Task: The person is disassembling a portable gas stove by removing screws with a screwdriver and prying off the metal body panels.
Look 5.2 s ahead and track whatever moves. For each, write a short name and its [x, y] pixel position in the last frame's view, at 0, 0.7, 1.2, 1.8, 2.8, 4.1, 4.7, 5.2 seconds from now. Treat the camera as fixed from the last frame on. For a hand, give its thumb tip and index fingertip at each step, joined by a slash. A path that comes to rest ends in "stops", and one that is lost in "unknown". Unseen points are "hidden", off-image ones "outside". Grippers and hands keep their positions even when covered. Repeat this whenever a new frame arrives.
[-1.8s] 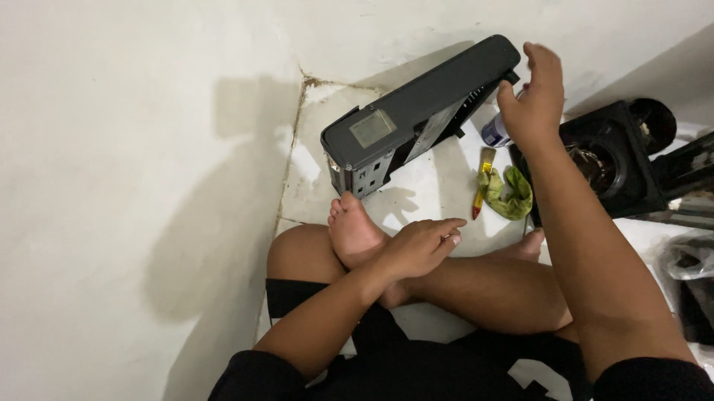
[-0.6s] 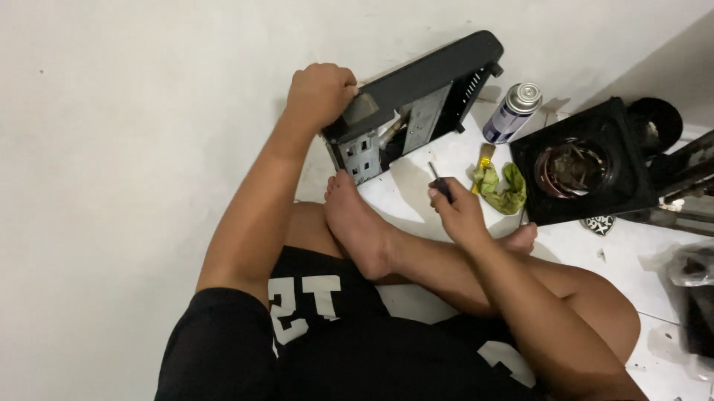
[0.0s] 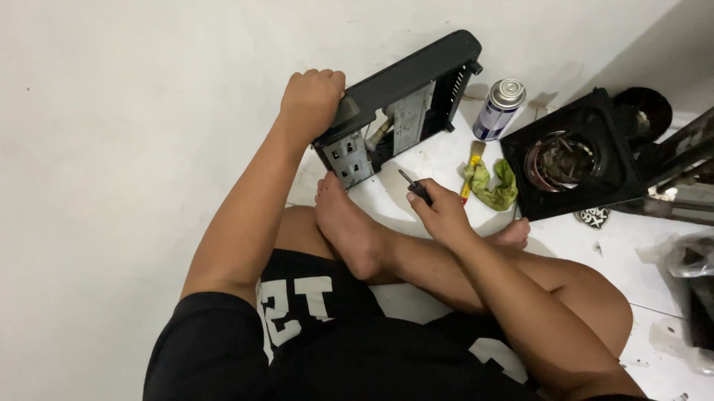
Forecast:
black portable gas stove body: [396, 108] [405, 105] [402, 99] [396, 96] [399, 91] [396, 100] [386, 106] [378, 117]
black-handled screwdriver: [416, 187] [427, 155] [390, 85] [373, 81] [353, 68] [350, 76] [357, 87] [338, 104]
left hand: [336, 89]/[332, 89] [320, 106]/[324, 80] [322, 119]/[325, 88] [315, 120]/[323, 91] stops
right hand: [412, 199]/[414, 194] [434, 176]/[440, 156] [397, 77]/[403, 74] [377, 75]/[383, 76] [359, 71]/[358, 60] [372, 71]/[365, 75] [351, 101]/[358, 84] [352, 101]/[355, 93]

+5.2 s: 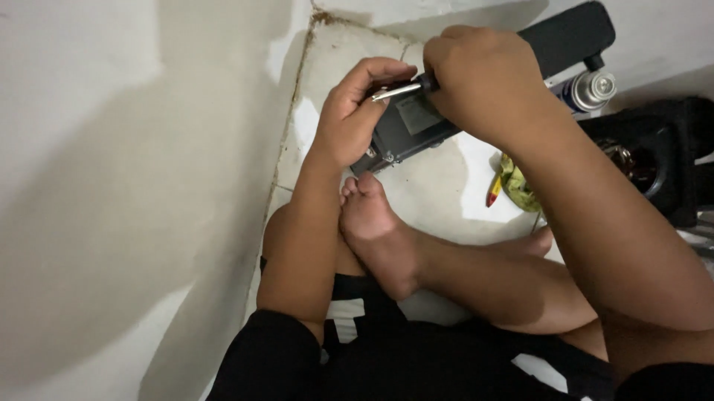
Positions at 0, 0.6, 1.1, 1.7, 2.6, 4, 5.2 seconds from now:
black portable gas stove body: [452, 106] [471, 98] [465, 99] [460, 101] [474, 91] [464, 105] [484, 103]
black-handled screwdriver: [418, 85] [474, 51] [450, 76] [449, 80] [525, 73] [536, 183] [690, 105]
left hand: [381, 107]/[404, 69] [383, 105]/[404, 75] [382, 103]/[402, 71] [380, 105]/[402, 71] [379, 107]/[399, 74] [376, 103]/[395, 74] [379, 132]/[353, 87]
right hand: [439, 85]/[446, 74] [460, 70]/[457, 56] [455, 89]/[442, 70] [452, 93]/[435, 70] [486, 82]/[494, 65] [532, 205]/[535, 196] [658, 101]/[670, 80]

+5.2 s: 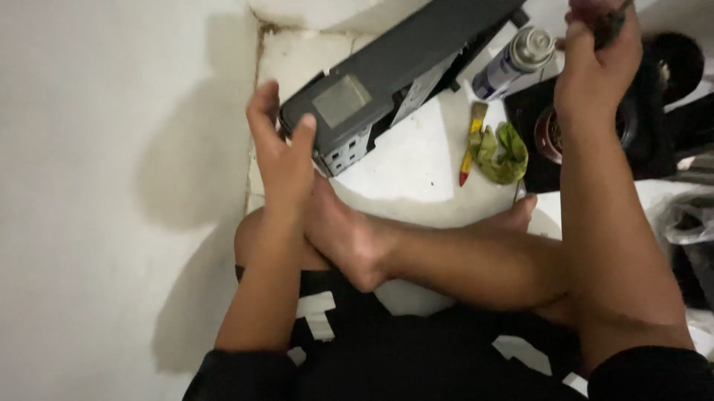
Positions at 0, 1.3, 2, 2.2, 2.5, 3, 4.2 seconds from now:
black portable gas stove body: [402, 72] [409, 131] [397, 127] [395, 127] [390, 126] [384, 122] [376, 118]
black-handled screwdriver: [608, 25] [534, 123] [512, 126] [493, 146] [439, 176] [424, 173] [355, 122]
left hand: [307, 124]/[272, 86] [327, 147]/[317, 123] [337, 152]/[317, 141] [347, 172]/[318, 140] [352, 174]/[315, 139] [350, 179]/[313, 143] [337, 187]/[312, 144]
right hand: [578, 28]/[582, 4] [511, 128]/[525, 91] [502, 131]/[509, 97] [496, 142]/[490, 112] [432, 192]/[437, 163] [424, 184]/[423, 156] [362, 154]/[360, 122]

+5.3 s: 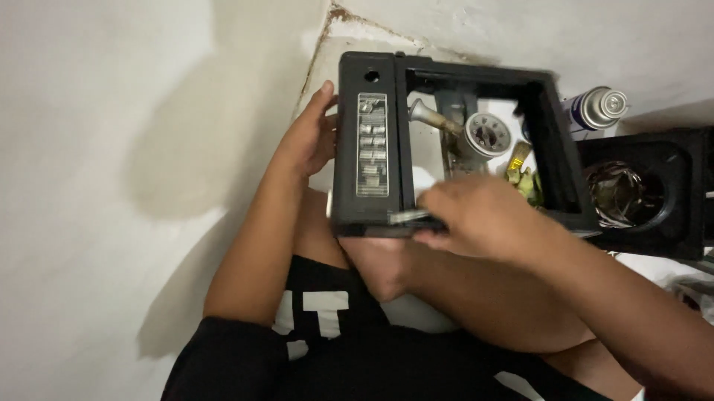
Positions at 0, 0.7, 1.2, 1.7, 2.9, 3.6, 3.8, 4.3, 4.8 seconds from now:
black portable gas stove body: [455, 147] [564, 148] [545, 196] [551, 248] [511, 308] [513, 313] [508, 301] [517, 296] [550, 378]
black-handled screwdriver: [422, 216] [452, 275] [554, 291] [703, 288] hidden hidden hidden [607, 337] [671, 360]
small black plastic lever cap: hidden [467, 80] [506, 168] [452, 222] hidden hidden hidden [410, 263] [446, 345]
left hand: [325, 80]/[344, 94] [391, 266]/[270, 113] [401, 298]/[277, 158] [351, 341]/[302, 211] [438, 379]/[486, 336] [445, 364]/[452, 292] [424, 357]/[451, 266] [410, 349]/[433, 264] [385, 349]/[405, 250]
right hand: [420, 239]/[434, 212] [446, 263]/[468, 252] [525, 260]/[566, 243] [681, 279]/[695, 238] [574, 339]/[622, 298] [566, 347]/[622, 302] [565, 328]/[609, 297] [565, 326]/[605, 293] [634, 348]/[708, 323]

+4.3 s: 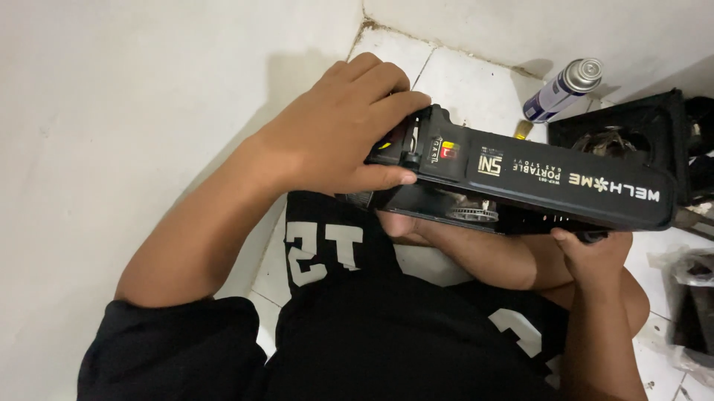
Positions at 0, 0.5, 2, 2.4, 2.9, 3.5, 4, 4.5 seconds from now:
black portable gas stove body: [502, 178] [516, 175] [480, 173] [477, 164] [414, 155] [392, 153] [395, 159] [451, 163]
black-handled screwdriver: [591, 237] [648, 248] [473, 197] [482, 194] [392, 164] [383, 189] [389, 185] [492, 151]
small black plastic lever cap: [411, 162] [437, 170] [431, 172] [438, 168] hidden hidden hidden hidden
left hand: [408, 176]/[423, 103] [389, 181]/[401, 93] [384, 185]/[388, 98] [380, 193]/[353, 65] [392, 205]/[377, 95] [393, 198]/[385, 111] [396, 212]/[379, 112] [380, 196]/[367, 102]
right hand: [553, 230]/[589, 202] [616, 246]/[676, 207] [452, 185]/[469, 144] [448, 187]/[483, 136] [397, 178]/[368, 111] [380, 188]/[369, 129] [393, 200]/[370, 131] [481, 158]/[474, 92]

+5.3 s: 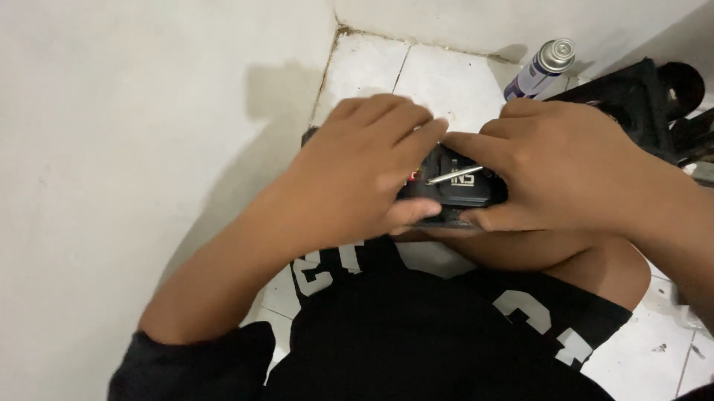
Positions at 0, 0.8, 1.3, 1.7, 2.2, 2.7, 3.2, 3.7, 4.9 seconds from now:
black portable gas stove body: [469, 184] [474, 162] [470, 162] [467, 161] [464, 153] [466, 176] [474, 222] [481, 216] [458, 189]
black-handled screwdriver: [469, 173] [499, 104] [503, 113] [499, 107] [513, 112] [503, 181] [548, 271] [551, 245] [521, 170]
small black plastic lever cap: hidden hidden [456, 82] [396, 96] [345, 109] [307, 119] [305, 117] hidden hidden
left hand: [431, 206]/[442, 122] [436, 139]/[444, 96] [438, 121]/[451, 72] [428, 91]/[437, 76] unknown
right hand: [461, 209]/[460, 137] [496, 168]/[475, 98] [493, 178]/[483, 108] [489, 168]/[481, 97] [501, 173]/[490, 89] [486, 225]/[481, 134] [523, 283]/[512, 207] [532, 264]/[517, 179] [498, 210]/[487, 131]

